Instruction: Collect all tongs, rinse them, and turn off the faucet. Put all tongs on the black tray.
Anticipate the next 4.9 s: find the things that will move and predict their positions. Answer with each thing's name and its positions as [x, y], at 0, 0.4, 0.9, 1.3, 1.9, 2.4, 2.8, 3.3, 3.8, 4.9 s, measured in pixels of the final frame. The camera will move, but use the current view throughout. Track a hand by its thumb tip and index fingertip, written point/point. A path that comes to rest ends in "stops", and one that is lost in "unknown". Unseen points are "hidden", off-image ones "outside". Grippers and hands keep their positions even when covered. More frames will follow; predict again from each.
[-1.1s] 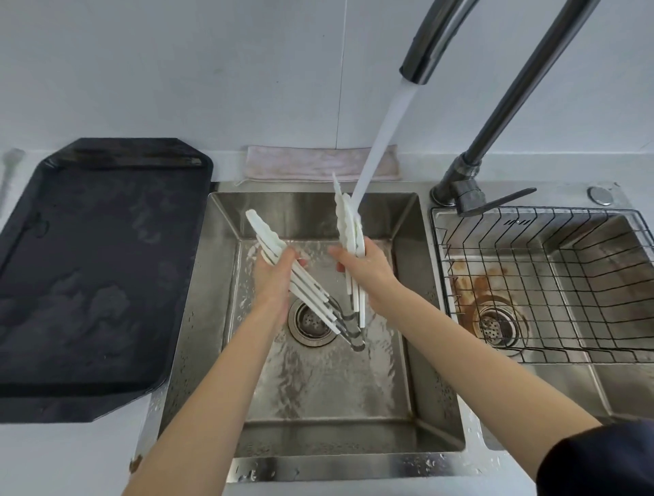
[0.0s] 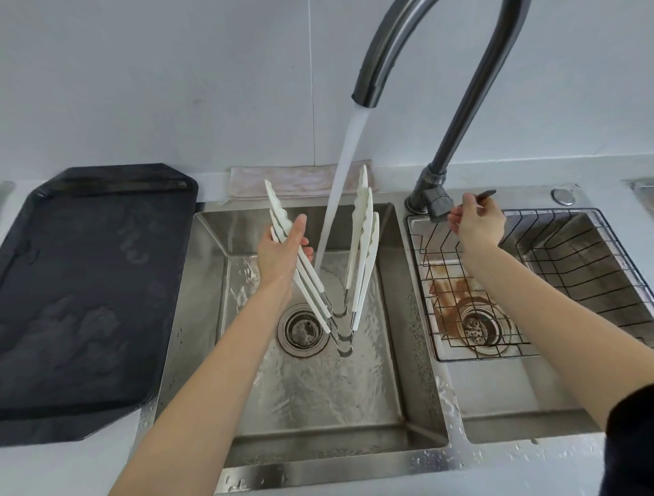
bunch of white tongs: [332, 268] [334, 271] [332, 280] [336, 270] [329, 288] [259, 264] [156, 247] [129, 265] [130, 270] [138, 250]
left hand: [302, 215]/[296, 225] [306, 217]/[298, 228] [302, 218]/[299, 232] [309, 227]/[303, 228] [314, 278]/[318, 279] [243, 252]/[250, 253] [138, 232]/[148, 236] [111, 266]/[115, 269] [118, 267]/[99, 256] [126, 242]/[102, 219]
right hand: [470, 195]/[463, 198] [466, 187]/[460, 195] [357, 246]/[383, 241] [350, 254]/[354, 252] [338, 276]/[343, 275] [274, 259]/[273, 258] [176, 237]/[171, 236] [144, 257]/[151, 263] [155, 241]/[170, 242] [163, 242]/[157, 208]

